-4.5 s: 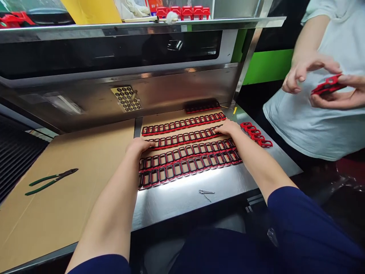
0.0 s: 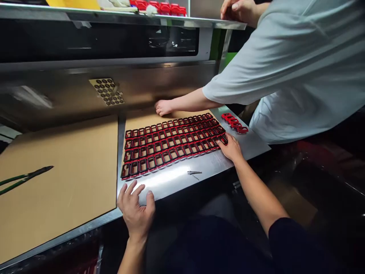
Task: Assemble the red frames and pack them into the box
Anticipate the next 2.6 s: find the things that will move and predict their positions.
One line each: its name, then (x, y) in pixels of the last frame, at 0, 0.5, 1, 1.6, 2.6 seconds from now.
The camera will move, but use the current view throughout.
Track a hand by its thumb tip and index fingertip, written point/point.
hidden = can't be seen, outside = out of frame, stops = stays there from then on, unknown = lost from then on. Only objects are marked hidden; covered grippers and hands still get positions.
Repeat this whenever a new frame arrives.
red and black plastic frame: hidden hidden (228, 138) (185, 189) (187, 225)
red and black plastic frame: hidden hidden (222, 141) (177, 197) (176, 251)
left hand: (148, 190)/(144, 184) (140, 182)/(130, 177) (142, 183)/(134, 177) (185, 196)/(180, 188) (178, 225)/(183, 227)
right hand: (219, 141)/(225, 132) (226, 140)/(225, 137) (225, 140)/(227, 137) (192, 201)/(189, 193) (184, 255)/(177, 213)

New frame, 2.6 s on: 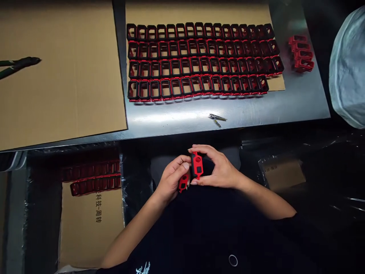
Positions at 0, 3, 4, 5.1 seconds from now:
red and black plastic frame: (198, 165) (193, 170) stops
red and black plastic frame: (184, 181) hidden (199, 161) (199, 161)
left hand: (190, 163)/(192, 165) (192, 157)/(194, 157) (195, 175)/(198, 163) (195, 181)/(177, 154)
right hand: (191, 185)/(188, 152) (231, 169)/(229, 167) (200, 177)/(194, 179) (206, 165)/(198, 168)

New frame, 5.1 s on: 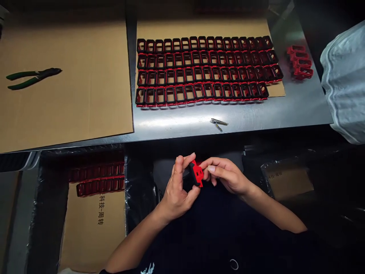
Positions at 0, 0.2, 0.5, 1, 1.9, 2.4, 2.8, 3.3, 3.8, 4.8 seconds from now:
red and black plastic frame: (197, 174) (195, 172) (197, 176) (200, 181) (198, 173) (198, 173) (196, 176) (198, 176) stops
left hand: (196, 183)/(180, 156) (194, 183)/(180, 161) (196, 181)/(178, 172) (209, 196)/(184, 161) (203, 190)/(196, 158) (198, 184)/(199, 161) (199, 186)/(193, 159) (198, 186)/(197, 159) (198, 185)/(197, 160) (198, 183)/(182, 163)
right hand: (207, 168)/(199, 170) (192, 183)/(193, 171) (197, 183)/(195, 174) (202, 178)/(195, 177) (202, 172)/(193, 170) (202, 179)/(197, 178) (208, 175)/(201, 176) (205, 182)/(201, 182) (204, 182)/(202, 183) (195, 186)/(195, 177)

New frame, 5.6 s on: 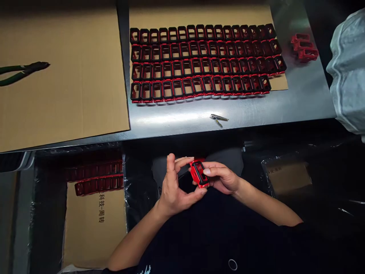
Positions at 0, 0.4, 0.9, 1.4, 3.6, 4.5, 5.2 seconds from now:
red and black plastic frame: (199, 173) (199, 172) (145, 171) (67, 201) hidden hidden hidden
red and black plastic frame: (265, 84) (265, 84) (265, 84) hidden (269, 85) (201, 176) (200, 173)
red and black plastic frame: (256, 84) (256, 84) (256, 84) hidden (259, 84) (185, 169) (182, 177)
left hand: (205, 187)/(171, 153) (201, 184)/(173, 153) (150, 175)/(132, 161) (56, 192)/(61, 193) unknown
right hand: (203, 173)/(194, 174) (205, 173)/(195, 166) (194, 170)/(190, 163) (193, 167)/(194, 166) (253, 96)/(249, 86) (193, 198)/(189, 156) (192, 191)/(189, 159)

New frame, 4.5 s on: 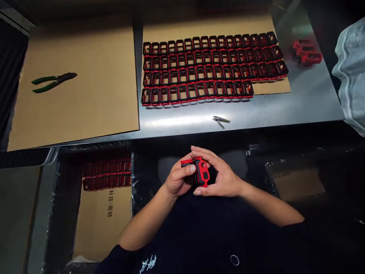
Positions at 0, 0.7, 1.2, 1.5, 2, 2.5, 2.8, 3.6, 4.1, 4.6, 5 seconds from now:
red and black plastic frame: (202, 172) (203, 167) (200, 170) (200, 173) (198, 178) (199, 177) (199, 177) (201, 178) (200, 171) (200, 164) (196, 163)
red and black plastic frame: (188, 165) (187, 169) (184, 172) (185, 174) (183, 178) (185, 178) (184, 178) (187, 180) (187, 177) (181, 169) (185, 171)
left hand: (197, 166)/(203, 157) (198, 178)/(196, 166) (199, 180)/(196, 169) (199, 179)/(196, 171) (198, 182)/(195, 174) (197, 179)/(194, 173) (199, 181)/(192, 173) (201, 185)/(194, 168) (197, 181)/(195, 163) (193, 173)/(190, 159) (203, 178)/(192, 153)
right hand: (195, 194)/(192, 153) (194, 189)/(192, 157) (195, 193)/(191, 160) (195, 193)/(193, 161) (193, 195)/(191, 164) (193, 197)/(192, 161) (194, 203)/(191, 162) (210, 172)/(203, 172) (204, 179)/(204, 180) (203, 183)/(202, 181) (200, 178)/(198, 179)

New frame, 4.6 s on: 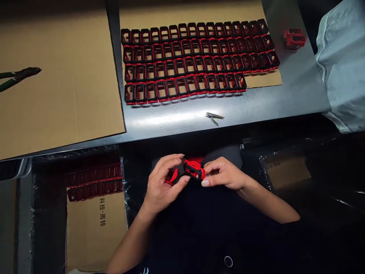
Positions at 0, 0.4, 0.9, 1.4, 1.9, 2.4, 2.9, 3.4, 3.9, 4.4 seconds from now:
red and black plastic frame: (194, 170) (191, 168) (190, 170) (193, 168) (197, 175) (199, 177) (197, 176) (189, 181) (192, 187) (192, 188)
red and black plastic frame: (173, 177) (179, 177) (177, 179) (183, 181) (184, 190) (183, 185) (187, 183) (180, 186) (181, 193) (181, 193)
left hand: (187, 175)/(183, 161) (198, 180)/(185, 154) (195, 179)/(178, 155) (195, 178)/(182, 157) (196, 180)/(177, 184) (207, 200)/(169, 160) (201, 188)/(193, 159) (199, 195)/(181, 167) (199, 193)/(183, 178) (201, 196)/(184, 180)
right hand: (199, 186)/(198, 182) (195, 180)/(193, 180) (199, 175)/(194, 175) (190, 179)/(188, 165) (200, 180)/(193, 172) (201, 173)/(194, 173) (194, 176)/(199, 176) (194, 182)/(190, 181) (197, 182)/(191, 186) (197, 183)/(191, 188)

